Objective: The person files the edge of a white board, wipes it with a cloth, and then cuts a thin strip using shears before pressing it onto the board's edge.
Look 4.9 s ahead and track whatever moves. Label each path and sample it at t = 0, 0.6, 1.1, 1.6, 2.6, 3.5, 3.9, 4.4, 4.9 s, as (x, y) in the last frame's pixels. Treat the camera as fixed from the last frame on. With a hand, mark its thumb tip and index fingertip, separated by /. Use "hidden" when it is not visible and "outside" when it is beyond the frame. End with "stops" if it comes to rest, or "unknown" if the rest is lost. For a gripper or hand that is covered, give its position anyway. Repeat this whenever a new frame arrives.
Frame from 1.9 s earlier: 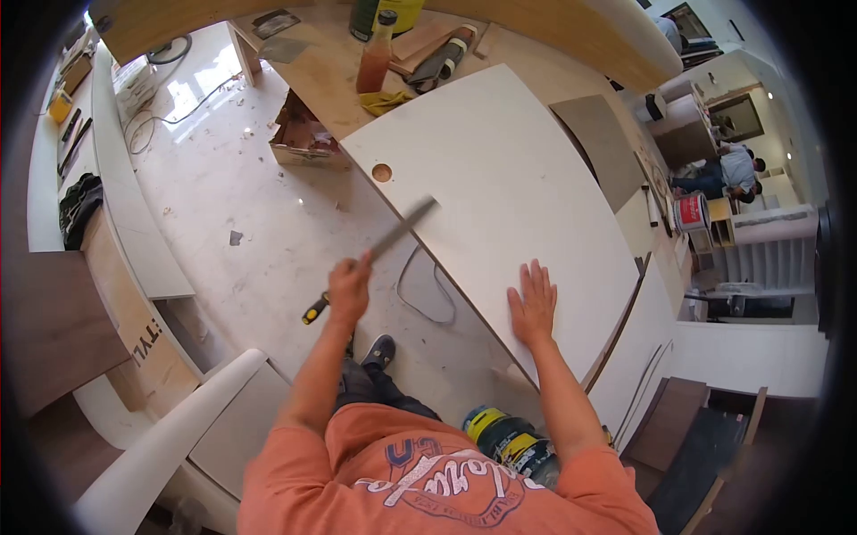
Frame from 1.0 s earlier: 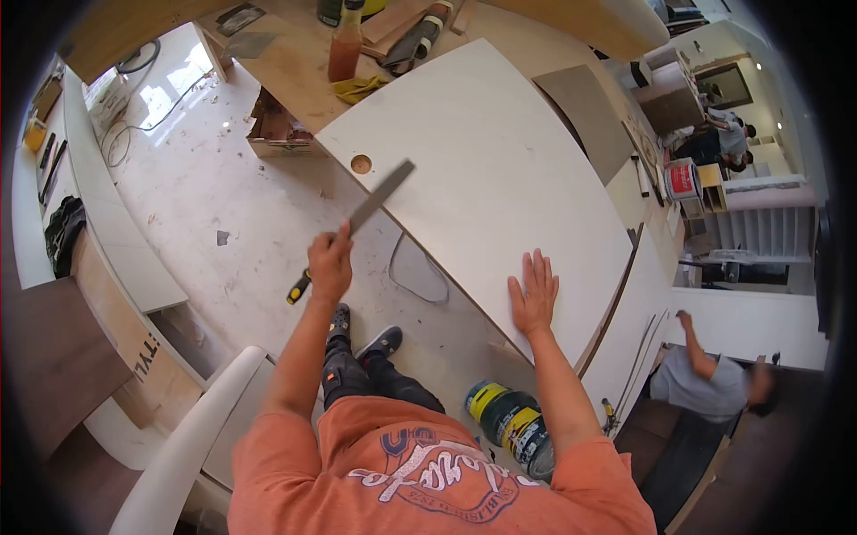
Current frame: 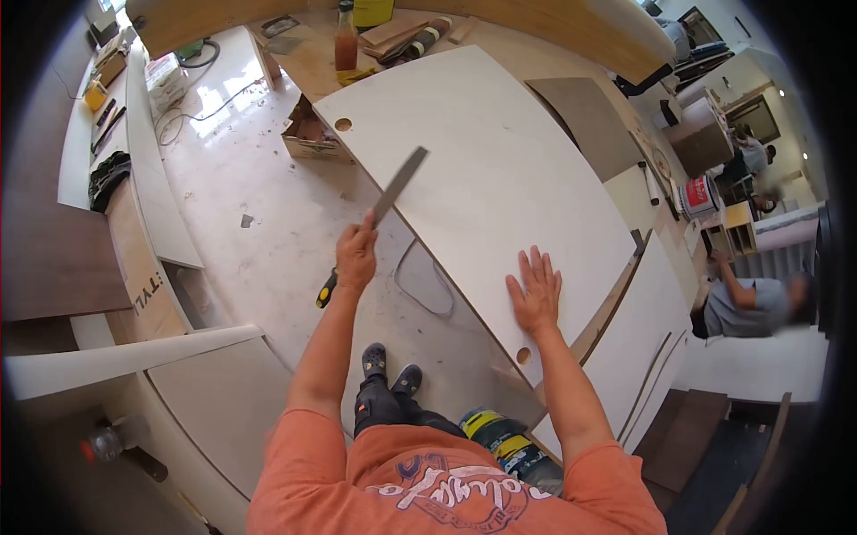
metal file with yellow-black handle: (375, 219) (460, 310) (425, 253) (402, 239) (502, 369) (499, 388) (484, 370) (455, 329) (434, 290)
left hand: (373, 233)/(375, 210) (453, 320)/(467, 302) (419, 265)/(430, 246) (396, 254)/(405, 232) (490, 378)/(507, 364) (490, 397)/(503, 384) (477, 384)/(487, 369) (455, 342)/(465, 322) (433, 301)/(439, 278)

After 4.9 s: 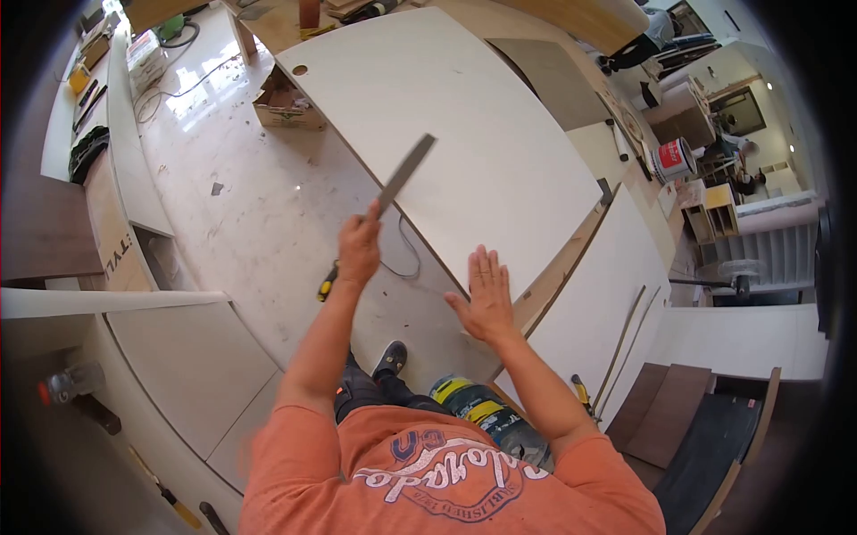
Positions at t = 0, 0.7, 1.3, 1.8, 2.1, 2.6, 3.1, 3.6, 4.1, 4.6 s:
metal file with yellow-black handle: (376, 213) (351, 195) (279, 134) (225, 256) (190, 244) (164, 142) (167, 132) (171, 126) (172, 129) (181, 122)
yellow cloth: (317, 32) (317, 32) (317, 32) (317, 32) (313, 31) (299, 54) (287, 54) (275, 35) (284, 61) (308, 97)
left hand: (377, 226)/(381, 199) (349, 209)/(353, 184) (284, 142)/(282, 119) (225, 273)/(220, 256) (190, 260)/(186, 251) (161, 149)/(162, 142) (162, 136)/(167, 132) (167, 129)/(173, 123) (165, 135)/(170, 131) (174, 126)/(181, 120)
right hand: (451, 291)/(475, 254) (418, 207)/(432, 182) (403, 213)/(427, 179) (286, 109)/(285, 79) (310, 33)/(324, 24) (304, 45)/(308, 46) (281, 61)/(283, 55) (278, 25)/(287, 27) (276, 67)/(283, 54) (307, 97)/(307, 96)

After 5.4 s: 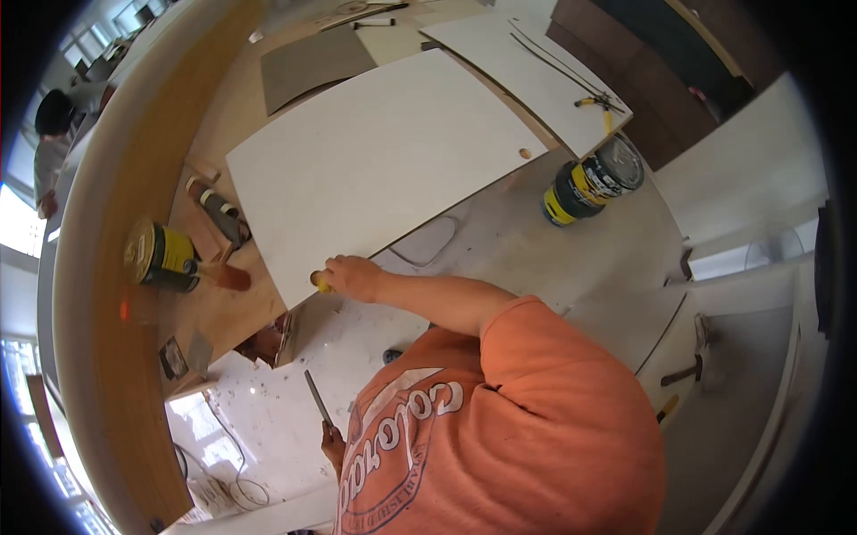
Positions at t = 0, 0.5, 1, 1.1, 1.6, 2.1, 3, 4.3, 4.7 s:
metal file with yellow-black handle: (327, 419) (328, 420) (360, 402) (362, 398) (363, 392) (351, 403) (358, 460) (346, 447) hidden
yellow cloth: (321, 281) (446, 208) (533, 158) (550, 155) (533, 161) (527, 163) (302, 307) (226, 308) (226, 308)
left hand: (333, 428)/(324, 422) (337, 425)/(328, 420) (370, 403)/(359, 400) (372, 401)/(361, 398) (375, 393)/(364, 390) (363, 402)/(353, 399) (363, 467)/(356, 464) (348, 455)/(345, 451) (344, 438)/(341, 434)
right hand: (335, 284)/(332, 281) (458, 209)/(448, 205) (542, 161)/(534, 154) (556, 157)/(551, 149) (540, 149)/(542, 162) (539, 151)/(541, 161) (301, 298)/(306, 312) (254, 331)/(243, 305) (375, 269)/(374, 235)

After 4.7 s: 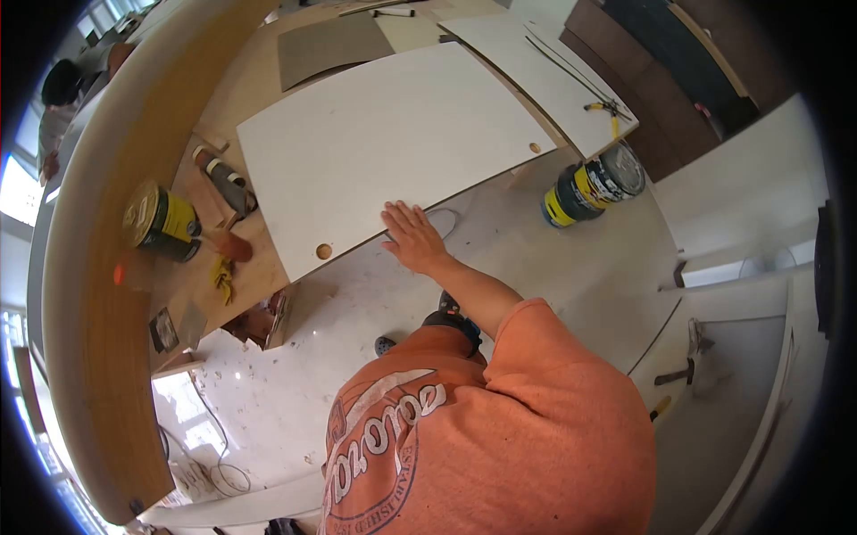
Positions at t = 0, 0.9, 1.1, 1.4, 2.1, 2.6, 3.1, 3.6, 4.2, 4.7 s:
metal file with yellow-black handle: hidden hidden hidden hidden hidden hidden hidden (317, 416) (225, 316) (207, 244)
left hand: (335, 422)/(331, 419) (349, 393)/(346, 393) (350, 391)/(347, 391) (352, 391)/(349, 392) (353, 386)/(351, 387) (352, 365)/(351, 368) (354, 361)/(352, 366) (330, 412)/(316, 414) (224, 320)/(212, 318) (207, 257)/(204, 251)
right hand: (384, 246)/(385, 212) (440, 220)/(442, 194) (475, 201)/(479, 181) (471, 182)/(474, 182) (472, 188)/(474, 184) (491, 192)/(490, 168) (548, 163)/(555, 161) (554, 144)/(544, 150) (510, 163)/(503, 169) (462, 184)/(456, 191)

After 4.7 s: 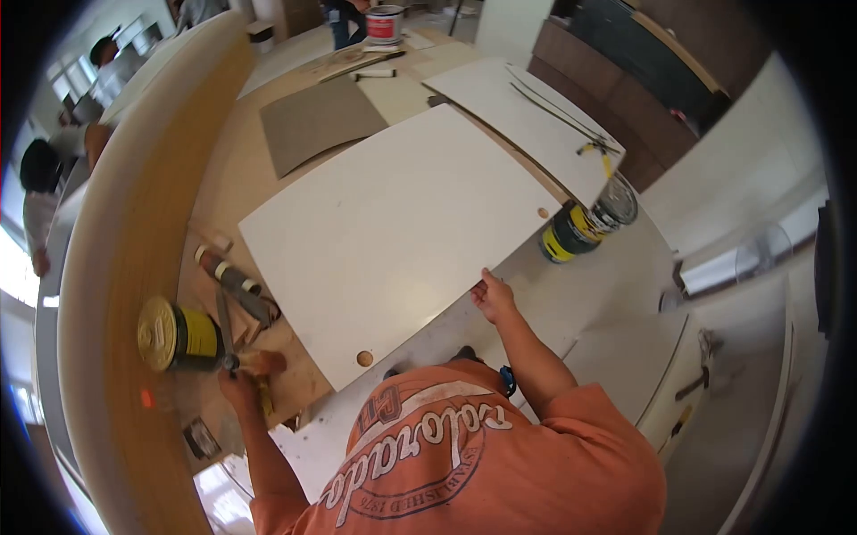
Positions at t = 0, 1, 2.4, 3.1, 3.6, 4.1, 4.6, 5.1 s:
metal file with yellow-black handle: (229, 348) (231, 385) stops
white board with hinge holes and brown woodgrain back: (398, 230) (405, 226) (405, 226) (405, 226) (402, 217) (403, 229) (400, 237) (451, 151)
left hand: (237, 370)/(232, 362) (424, 337)/(403, 310) (418, 140)/(398, 127) (375, 289)/(345, 285) (336, 300)/(304, 305) (298, 291)/(276, 307) (279, 305)/(288, 322) (332, 256)/(338, 275)
right hand: (484, 268)/(479, 275) (489, 280)/(488, 287) (470, 196)/(483, 180) (532, 188)/(536, 176) (534, 184)/(538, 180) (525, 166)/(524, 176) (519, 153)/(526, 175) (596, 75)/(598, 87)

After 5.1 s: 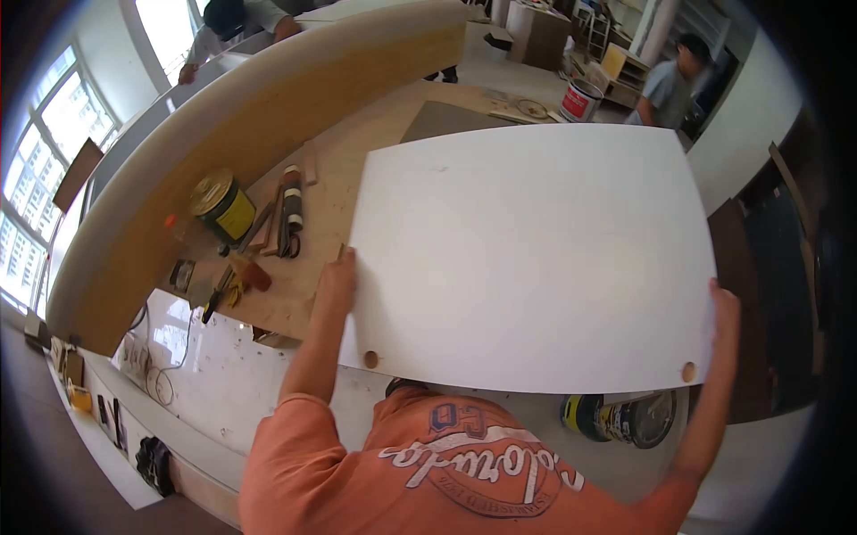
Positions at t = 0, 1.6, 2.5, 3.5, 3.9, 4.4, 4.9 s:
white board with hinge holes and brown woodgrain back: (533, 254) (605, 262) (407, 168) (273, 166) (307, 204) (437, 284) (435, 300)
left hand: (350, 251)/(348, 269) (409, 300)/(409, 301) outside/(378, 336) (86, 157)/(98, 155) (89, 217)/(100, 208) (256, 321)/(261, 299) (300, 363)/(303, 345)
right hand: (713, 278)/(707, 293) (762, 236)/(770, 239) unknown

